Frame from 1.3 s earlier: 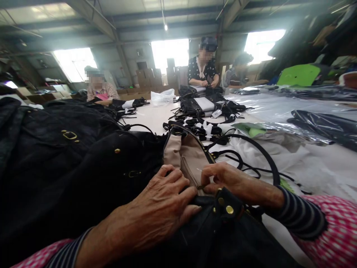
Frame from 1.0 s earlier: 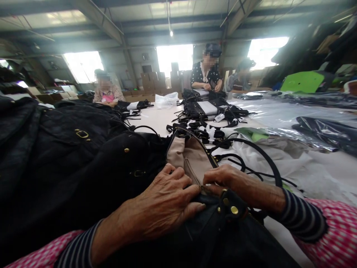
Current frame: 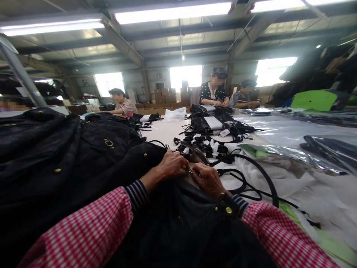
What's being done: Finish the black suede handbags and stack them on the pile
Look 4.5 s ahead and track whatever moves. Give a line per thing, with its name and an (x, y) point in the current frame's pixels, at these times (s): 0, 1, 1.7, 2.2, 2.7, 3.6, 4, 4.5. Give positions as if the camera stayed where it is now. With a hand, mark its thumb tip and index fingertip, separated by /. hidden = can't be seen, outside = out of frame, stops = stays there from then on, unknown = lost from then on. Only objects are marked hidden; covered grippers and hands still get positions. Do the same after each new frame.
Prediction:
black suede handbag with beige lining: (192, 220) (197, 223) (197, 225) (198, 221) (194, 204) (197, 208) (196, 208) (193, 199)
left hand: (185, 172)/(188, 170) (185, 164)/(187, 168) (185, 164)/(186, 167) (184, 171)/(189, 171) (191, 162)/(186, 164) (195, 168)/(194, 169) (196, 171)/(195, 173) (196, 169)/(197, 172)
right hand: (193, 171)/(193, 174) (199, 178)/(207, 186) (196, 173)/(204, 181) (196, 173)/(202, 180) (193, 171)/(196, 171) (193, 163)/(196, 167) (194, 156)/(196, 161) (209, 149)/(205, 147)

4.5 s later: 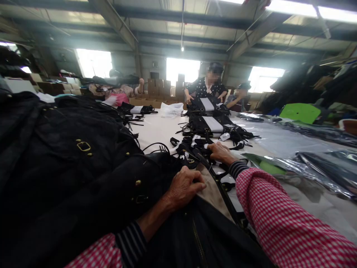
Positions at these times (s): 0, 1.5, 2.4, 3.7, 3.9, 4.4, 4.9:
black suede handbag with beige lining: (201, 227) (217, 255) (217, 255) (217, 258) (215, 259) (217, 262) (216, 263)
right hand: (213, 156)/(208, 153) (222, 178)/(217, 171) (223, 173)/(218, 162) (219, 180)/(215, 179) (206, 178)/(202, 176) (204, 172)/(203, 170) (210, 175)/(210, 174)

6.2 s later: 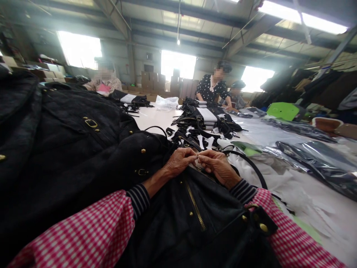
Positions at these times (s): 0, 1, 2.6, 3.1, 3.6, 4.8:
black suede handbag with beige lining: (202, 214) (205, 211) (214, 213) (195, 196) (194, 183) (210, 197)
left hand: (198, 157)/(198, 161) (200, 156)/(197, 161) (212, 172)/(215, 163) (186, 140)/(184, 143) (189, 125)/(190, 125) unknown
right hand: (199, 157)/(199, 158) (200, 156)/(200, 157) (218, 177)/(216, 178) (192, 147)/(194, 146) (193, 132)/(194, 130) (222, 168)/(225, 167)

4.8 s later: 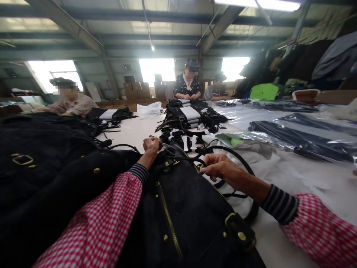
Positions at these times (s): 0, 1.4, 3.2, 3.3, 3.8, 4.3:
black suede handbag with beige lining: (187, 212) outside hidden hidden hidden hidden
black suede handbag with gold buckles: (31, 190) (31, 190) (31, 190) (31, 190) (31, 190) outside
right hand: (201, 171)/(205, 168) (257, 249)/(245, 235) unknown

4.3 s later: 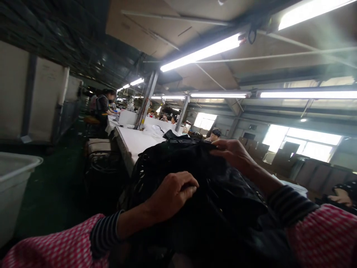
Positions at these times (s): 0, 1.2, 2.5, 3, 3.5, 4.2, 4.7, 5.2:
black suede handbag with gold buckles: (206, 197) hidden outside outside outside outside outside outside

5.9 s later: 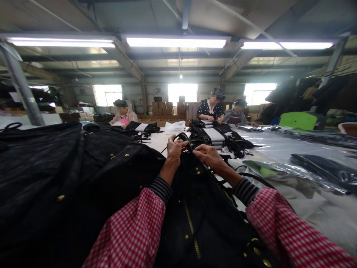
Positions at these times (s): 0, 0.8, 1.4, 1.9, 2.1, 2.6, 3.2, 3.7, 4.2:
black suede handbag with gold buckles: (201, 216) (199, 215) (202, 215) (200, 223) (200, 225) (204, 224) (205, 228) (202, 223) (199, 228)
left hand: (189, 140)/(179, 134) (189, 141)/(185, 132) (193, 120)/(188, 126) (184, 134)/(186, 141) (174, 139)/(177, 142) (185, 133)/(186, 140) (186, 137)/(186, 142) (182, 132)/(183, 140) (175, 136)/(175, 143)
right hand: (193, 152)/(194, 152) (186, 134)/(191, 133) (203, 145)/(205, 140) (194, 143)/(193, 144) (204, 164)/(204, 165) (230, 193)/(234, 198) (202, 148)/(199, 149) (183, 143)/(182, 143) (204, 163)/(208, 165)

